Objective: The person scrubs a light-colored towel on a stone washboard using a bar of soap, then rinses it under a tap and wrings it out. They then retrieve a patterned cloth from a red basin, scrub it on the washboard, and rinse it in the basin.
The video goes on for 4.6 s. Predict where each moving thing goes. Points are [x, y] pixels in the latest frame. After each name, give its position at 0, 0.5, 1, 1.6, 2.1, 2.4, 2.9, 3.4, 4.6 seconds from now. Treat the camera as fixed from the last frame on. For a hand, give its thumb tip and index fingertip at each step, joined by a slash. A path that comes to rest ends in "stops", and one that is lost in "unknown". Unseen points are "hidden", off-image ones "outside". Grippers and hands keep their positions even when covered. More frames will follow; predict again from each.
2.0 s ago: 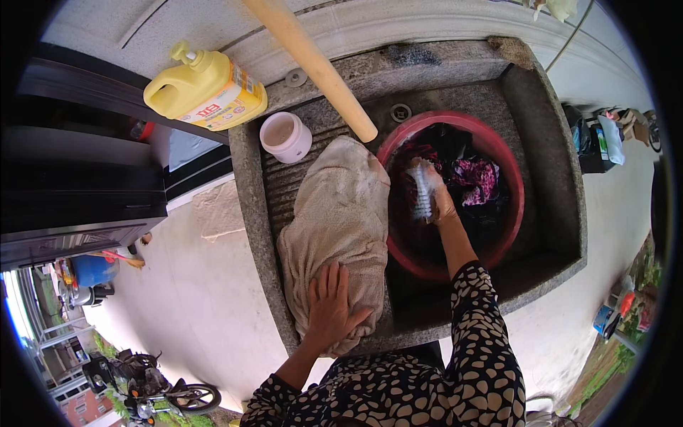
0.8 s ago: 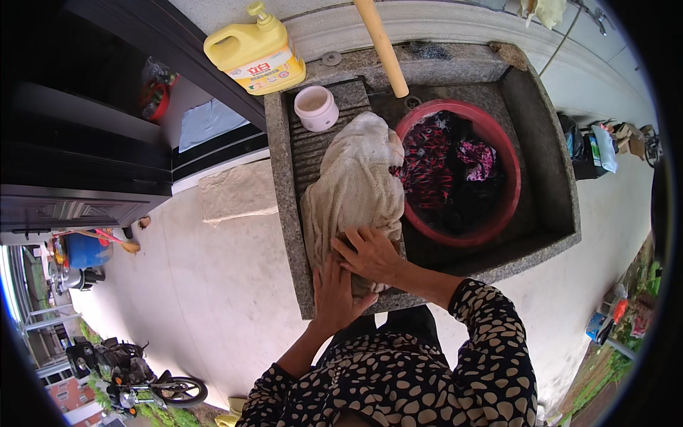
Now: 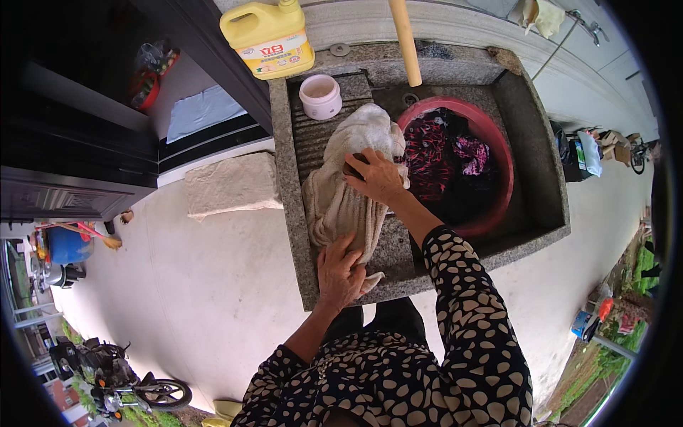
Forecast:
beige towel with red stripes: [351, 196] [354, 189] [354, 188] [350, 191] [352, 188] [352, 190] [354, 190] [362, 185] [378, 196]
wooden scrub brush: [357, 167] [431, 184] [375, 212] [365, 194] [369, 189] [364, 194] [401, 158] [375, 218] [334, 137]
left hand: [358, 265]/[356, 248] [353, 267]/[345, 260] [378, 272]/[374, 262] [368, 273]/[362, 269] [370, 269]/[361, 266] [366, 264]/[357, 260] [360, 260]/[351, 257] [426, 259]/[425, 253] [417, 275]/[417, 259]
right hand: [348, 178]/[349, 155] [423, 193]/[426, 173] [367, 234]/[363, 203] [357, 213]/[351, 188] [361, 206]/[357, 183] [356, 211]/[351, 187] [395, 161]/[404, 138] [379, 224]/[361, 205] [327, 149]/[322, 133]

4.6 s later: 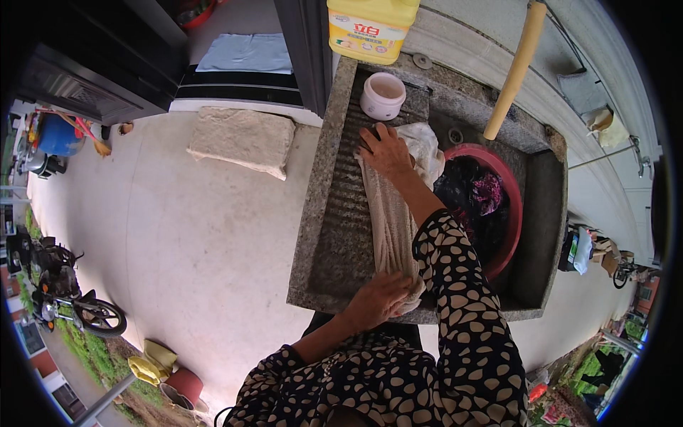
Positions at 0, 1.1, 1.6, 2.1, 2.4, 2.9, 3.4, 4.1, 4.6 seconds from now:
beige towel with red stripes: [393, 216] [390, 210] [390, 210] [394, 202] [390, 199] [385, 213] [384, 216] [379, 222] [383, 206]
wooden scrub brush: [371, 141] [383, 140] [455, 180] [482, 196] [444, 202] [421, 144] [375, 140] [374, 169] [454, 208]
left hand: [401, 304]/[407, 289] [395, 293]/[400, 281] [361, 291]/[370, 277] [378, 267]/[376, 253] [389, 254]/[385, 227] [383, 291]/[376, 263] [382, 295]/[387, 280] [376, 282]/[373, 278] [346, 275]/[335, 272]
right hand: [360, 150]/[362, 132] [372, 149]/[375, 131] [448, 158]/[458, 150] [470, 180]/[481, 173] [420, 209]/[425, 190] [392, 160]/[395, 137] [358, 152]/[361, 130] [364, 185]/[364, 160] [432, 210]/[444, 192]

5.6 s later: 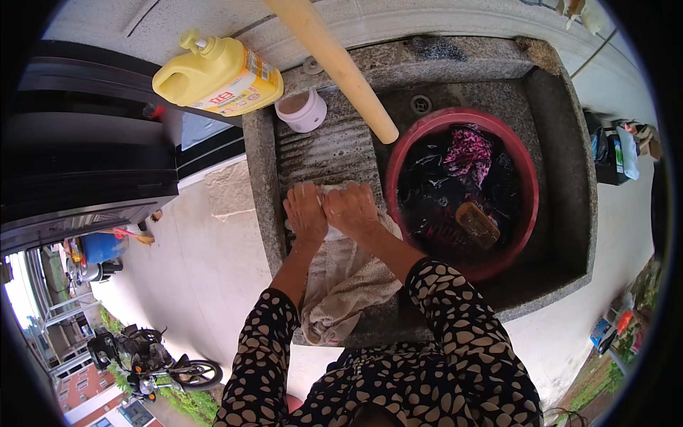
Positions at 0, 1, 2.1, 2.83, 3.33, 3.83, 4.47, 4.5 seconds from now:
beige towel with red stripes: [341, 267] [341, 279] [340, 277] [343, 257] [351, 263] [347, 248] [338, 254] [339, 252]
left hand: [323, 193]/[315, 190] [335, 208]/[330, 210] [333, 205]/[327, 210] [311, 172]/[309, 189] [358, 229]/[340, 222] [325, 174]/[313, 176] [330, 179]/[324, 184] [325, 165]/[318, 173]
right hand: [330, 201]/[336, 204] [333, 222]/[338, 222] [334, 216]/[340, 218] [433, 174]/[419, 169] [396, 183]/[383, 186] [415, 196]/[403, 195] [344, 184]/[353, 183] [345, 174]/[355, 174]

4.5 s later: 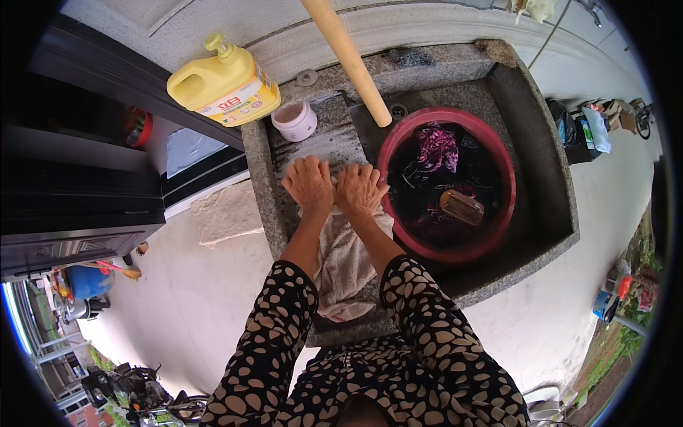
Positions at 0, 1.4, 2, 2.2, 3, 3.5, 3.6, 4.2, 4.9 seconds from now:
beige towel with red stripes: [344, 248] [340, 270] [342, 273] [345, 269] [334, 254] [267, 227] [279, 217] [350, 216] [344, 220]
wooden scrub brush: [461, 207] [461, 207] [461, 207] [461, 207] [461, 207] [461, 207] [461, 207] [455, 205] [374, 217]
left hand: [325, 166]/[319, 175] [331, 206]/[329, 214] [329, 193]/[325, 204] [344, 207]/[340, 220] [326, 234]/[326, 233] [186, 265]/[180, 235] [245, 302]/[226, 277] [364, 295]/[355, 285] [364, 304]/[361, 287]
right hand: [344, 175]/[352, 174] [337, 221]/[342, 220] [339, 208]/[343, 211] [349, 218]/[352, 219] [363, 246]/[367, 219] [341, 193]/[330, 175] [352, 205]/[345, 179] [454, 219]/[456, 194] [376, 232]/[360, 210]

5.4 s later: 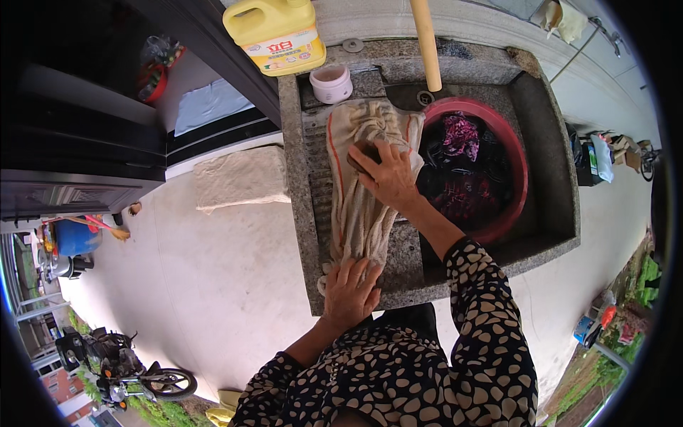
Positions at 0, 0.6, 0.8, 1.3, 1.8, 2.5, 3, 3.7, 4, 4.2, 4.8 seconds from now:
beige towel with red stripes: [363, 197] [369, 192] [368, 192] [370, 197] [370, 197] [370, 197] [370, 198] [372, 200] [373, 192] [381, 197] [377, 202]
wooden scrub brush: [365, 157] [416, 151] [384, 167] [393, 141] [402, 140] [402, 138] [389, 133] [377, 164] [369, 219] [394, 142] [371, 130]
left hand: [375, 290]/[379, 269] [394, 284]/[395, 282] [392, 295]/[394, 290] [338, 108]/[334, 85] [334, 108]/[332, 101] [373, 155]/[363, 140] [370, 261]/[358, 224] [382, 278]/[383, 264] [383, 289]/[387, 282] [383, 297]/[390, 293] [384, 296]/[394, 293]
right hand: [362, 175]/[352, 151] [413, 166]/[409, 138] [381, 186]/[371, 164] [386, 163]/[384, 133] [391, 164]/[392, 131] [391, 158]/[394, 130] [380, 149]/[379, 122] [376, 181]/[366, 161] [372, 203]/[362, 182] [392, 157]/[385, 134] [364, 144]/[361, 123]

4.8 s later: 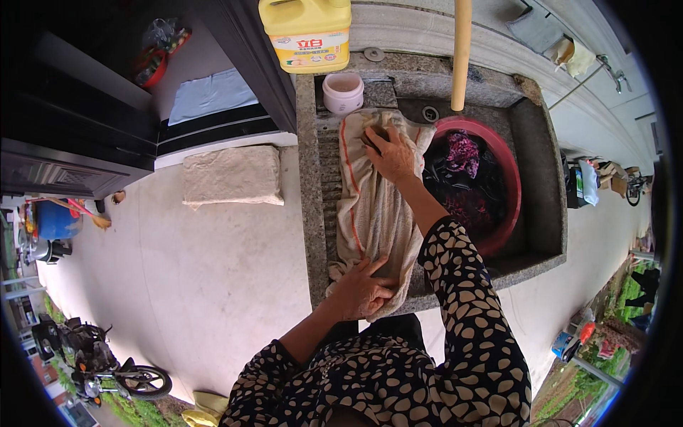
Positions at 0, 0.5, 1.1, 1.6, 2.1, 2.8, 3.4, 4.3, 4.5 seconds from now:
beige towel with red stripes: [377, 210] [372, 215] [372, 202] [373, 197] [371, 201] [377, 222] [368, 206] stops
wooden scrub brush: [377, 139] [354, 154] [366, 239] [360, 232] [367, 231] [389, 146] [400, 164] [394, 134] [372, 211]
left hand: [382, 303]/[391, 300] [381, 297]/[391, 296] [372, 270]/[361, 253] [377, 289]/[375, 283] [384, 291]/[371, 280] [374, 308]/[375, 296] [378, 244]/[379, 245] [375, 263]/[369, 258] [381, 263]/[371, 266]
right hand: [367, 152]/[366, 131] [346, 169]/[342, 147] [367, 256]/[352, 240] [359, 252]/[343, 235] [364, 246]/[349, 229] [380, 160]/[377, 138] [392, 174]/[395, 151] [385, 140]/[389, 121] [370, 216]/[361, 195]

